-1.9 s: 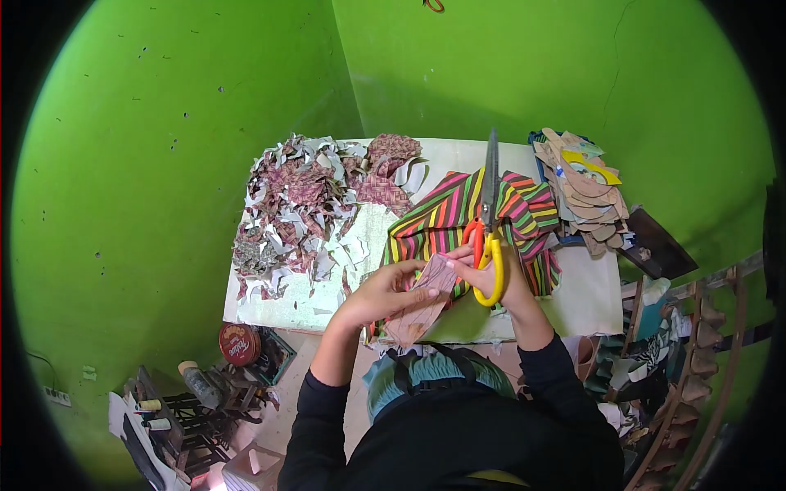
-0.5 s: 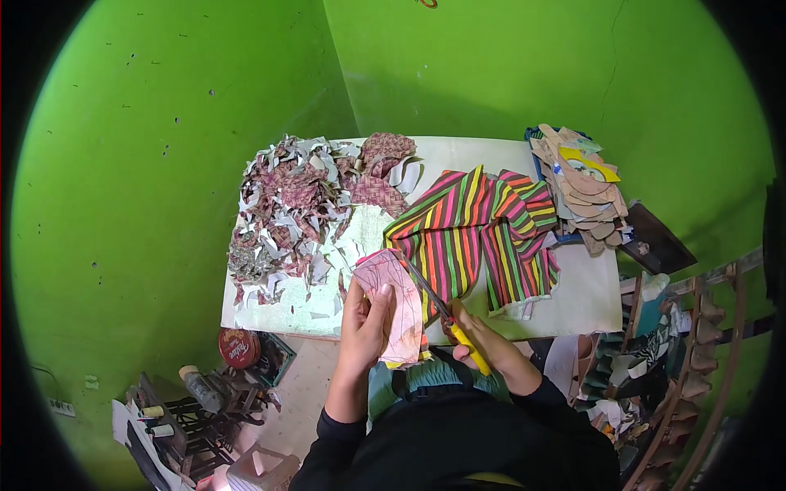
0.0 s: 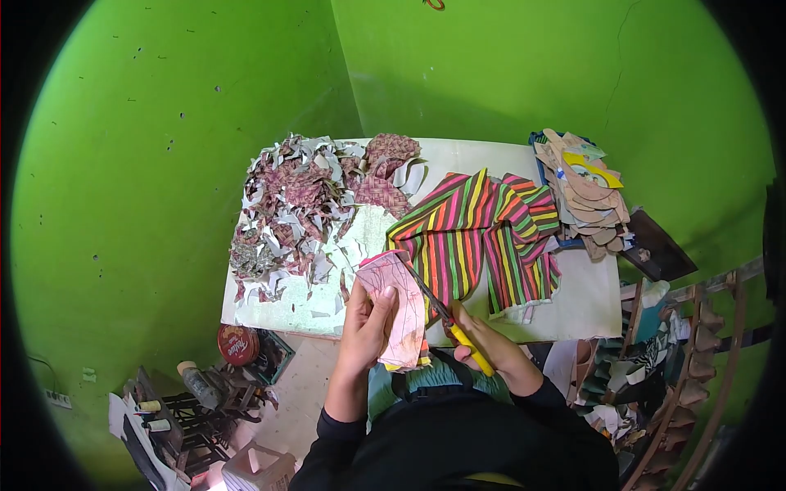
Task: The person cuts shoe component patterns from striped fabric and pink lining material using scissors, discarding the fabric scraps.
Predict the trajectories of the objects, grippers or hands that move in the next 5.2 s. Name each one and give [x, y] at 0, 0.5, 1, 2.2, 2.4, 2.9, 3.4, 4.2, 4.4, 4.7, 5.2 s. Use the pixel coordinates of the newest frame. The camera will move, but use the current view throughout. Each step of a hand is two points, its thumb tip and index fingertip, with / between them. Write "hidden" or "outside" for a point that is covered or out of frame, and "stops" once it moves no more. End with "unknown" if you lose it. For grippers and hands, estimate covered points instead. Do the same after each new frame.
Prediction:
scissors with yellow and orange handles: [447, 317] [449, 313] [447, 317] [443, 315] [443, 316] [442, 316] [445, 317] [453, 318] [462, 307] [488, 266] [475, 248]
pink pattern piece: [398, 309] [395, 305] [401, 304] [401, 303] [399, 304] [401, 308] [403, 311] [413, 319] stops
left hand: [390, 292]/[384, 259] [383, 284]/[377, 255] [392, 287]/[386, 254] [391, 283]/[385, 255] [391, 285]/[386, 257] [395, 291]/[392, 261] [397, 294]/[394, 263] [409, 301]/[407, 271] unknown
right hand: [450, 348]/[446, 318] [449, 351]/[452, 308] [445, 351]/[446, 316] [449, 322]/[433, 317] [458, 310]/[445, 332] [442, 333]/[442, 328] [447, 326]/[443, 324] [456, 328]/[452, 325] [457, 325]/[456, 319] [450, 304]/[452, 292] [425, 289]/[443, 263]

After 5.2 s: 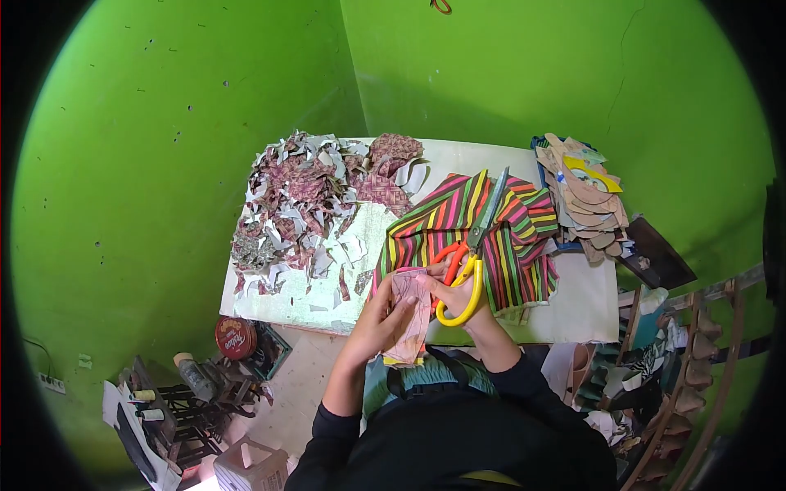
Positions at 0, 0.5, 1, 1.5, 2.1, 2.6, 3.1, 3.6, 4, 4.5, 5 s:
scissors with yellow and orange handles: [472, 243] [494, 232] [514, 230] [511, 241] [498, 253] [457, 281] [439, 307] [445, 305] [443, 299] stops
pink pattern piece: [409, 314] [417, 287] [416, 258] [410, 253] [392, 273] [339, 276] [349, 268] [355, 262] stops
multicolored striped fabric: [462, 236] [465, 228] [469, 219] [469, 218] [471, 228] [464, 234] [465, 232] [468, 230] stops
left hand: [408, 300]/[404, 277] [402, 297]/[403, 276] [400, 318]/[403, 269] [422, 267]/[430, 257] [406, 267]/[410, 263] [358, 266]/[364, 265] [372, 261]/[375, 260] [375, 256]/[384, 257] [380, 255]/[388, 255] [380, 253]/[379, 246] [380, 252]/[385, 254]
right hand: [421, 282]/[440, 257] [446, 258]/[461, 248] [457, 242]/[479, 234] [452, 243]/[465, 240] [443, 263]/[453, 260] [436, 320]/[444, 302] [434, 340]/[443, 301] [439, 342]/[451, 295] [438, 336]/[447, 295] [437, 333]/[446, 295] [450, 300]/[443, 310]

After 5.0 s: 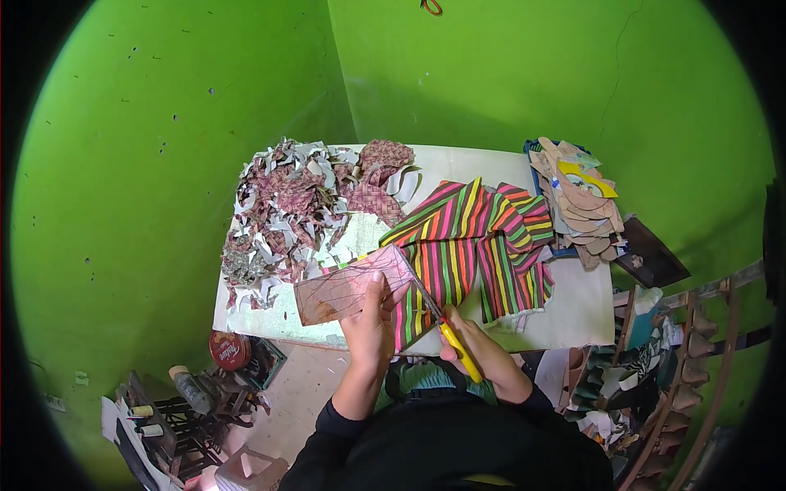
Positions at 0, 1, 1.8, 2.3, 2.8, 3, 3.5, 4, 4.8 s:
scissors with yellow and orange handles: [438, 317] [441, 322] [440, 321] [443, 316] [452, 305] [455, 301] [477, 268] [460, 276] [456, 277]
pink pattern piece: [352, 286] [354, 291] [358, 292] [365, 293] [365, 292] [359, 289] [394, 304] [398, 298] [399, 295]
left hand: [376, 277]/[381, 278] [376, 283]/[380, 282] [380, 284]/[383, 275] [389, 288]/[389, 277] [391, 288]/[388, 276] [381, 288]/[381, 274] [417, 306]/[406, 288] [393, 298]/[386, 284] [410, 310]/[386, 284]
right hand: [450, 321]/[442, 330] [441, 347]/[444, 331] [453, 327]/[437, 328] [452, 326]/[441, 332] [442, 346]/[446, 324] [442, 328]/[447, 313] [442, 300]/[459, 284] [435, 302]/[450, 283] [433, 300]/[447, 291]

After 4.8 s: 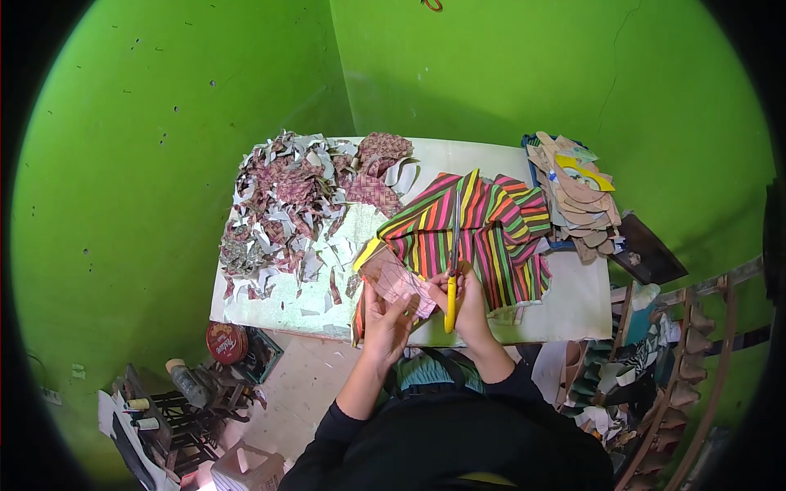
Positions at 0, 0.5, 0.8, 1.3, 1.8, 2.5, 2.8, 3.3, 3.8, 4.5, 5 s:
scissors with yellow and orange handles: [453, 263] [464, 269] [450, 312] [447, 315] [445, 317] [446, 321] [446, 319] [443, 317] stops
pink pattern piece: [397, 280] [393, 279] [371, 269] [375, 274] [372, 275] [368, 278] [367, 278] [368, 274] hidden hidden [377, 273]
left hand: [407, 294]/[383, 269] [394, 283]/[369, 257] [373, 275]/[347, 247] [377, 280]/[347, 248] unknown
right hand: [431, 286]/[445, 277] [436, 294]/[451, 284] [457, 316]/[452, 322] [459, 309]/[448, 327] [456, 325]/[453, 329] [459, 314]/[448, 331] [458, 313]/[450, 333] [457, 309]/[446, 331] [454, 313]/[446, 331] stops

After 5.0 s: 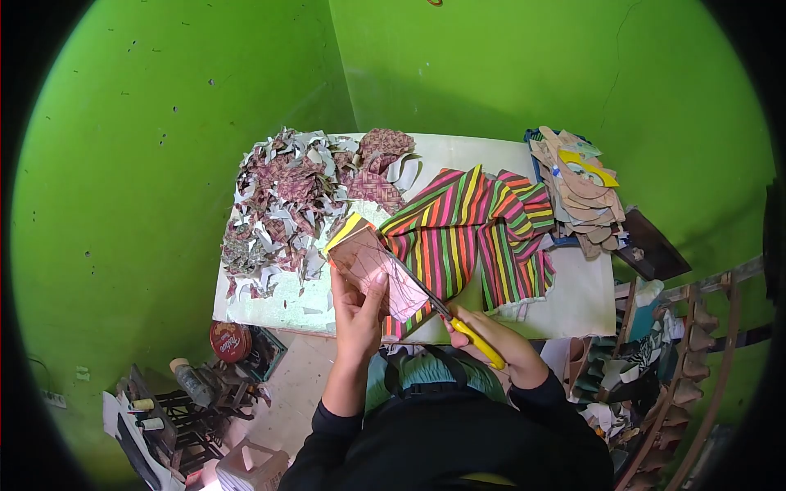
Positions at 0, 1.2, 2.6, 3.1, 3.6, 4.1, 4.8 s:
pink pattern piece: [378, 273] [388, 280] stops
left hand: [378, 276]/[346, 245] [395, 287]/[359, 250] [400, 292]/[353, 251] [396, 290]/[352, 248] [382, 276]/[367, 254] [378, 274]/[363, 252] [387, 276]/[368, 249]

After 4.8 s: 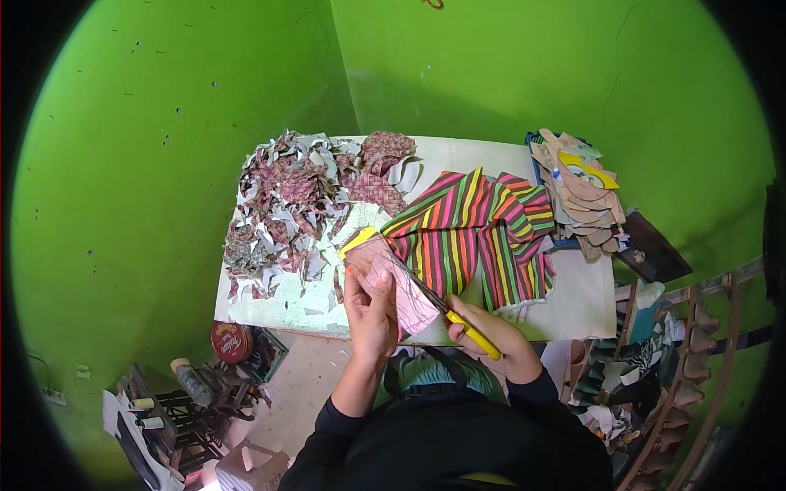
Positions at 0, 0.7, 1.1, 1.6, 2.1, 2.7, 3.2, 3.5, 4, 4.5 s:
scissors with yellow and orange handles: [445, 309] [442, 312] [442, 316] [444, 316] [444, 316] [445, 315] [445, 312] [456, 298] [459, 326] [481, 304]
pink pattern piece: [391, 282] [391, 284] [390, 286] [395, 287] [396, 290] [399, 291] [397, 291] [387, 291] [379, 289] [369, 286]
left hand: [386, 276]/[368, 249] [384, 277]/[361, 253] [385, 279]/[362, 255] [389, 280]/[365, 255] [393, 282]/[370, 255] [394, 282]/[366, 254] [392, 281]/[359, 256] [380, 284]/[342, 262] [370, 280]/[336, 258] [361, 276]/[330, 256]
right hand: [449, 310]/[447, 320] [451, 309]/[433, 312] [443, 341]/[437, 325] [447, 332]/[437, 322] [448, 326]/[438, 318] [452, 313]/[431, 319] [446, 329]/[444, 309] [450, 325]/[463, 309] [468, 339]/[468, 335] [470, 335]/[470, 307]

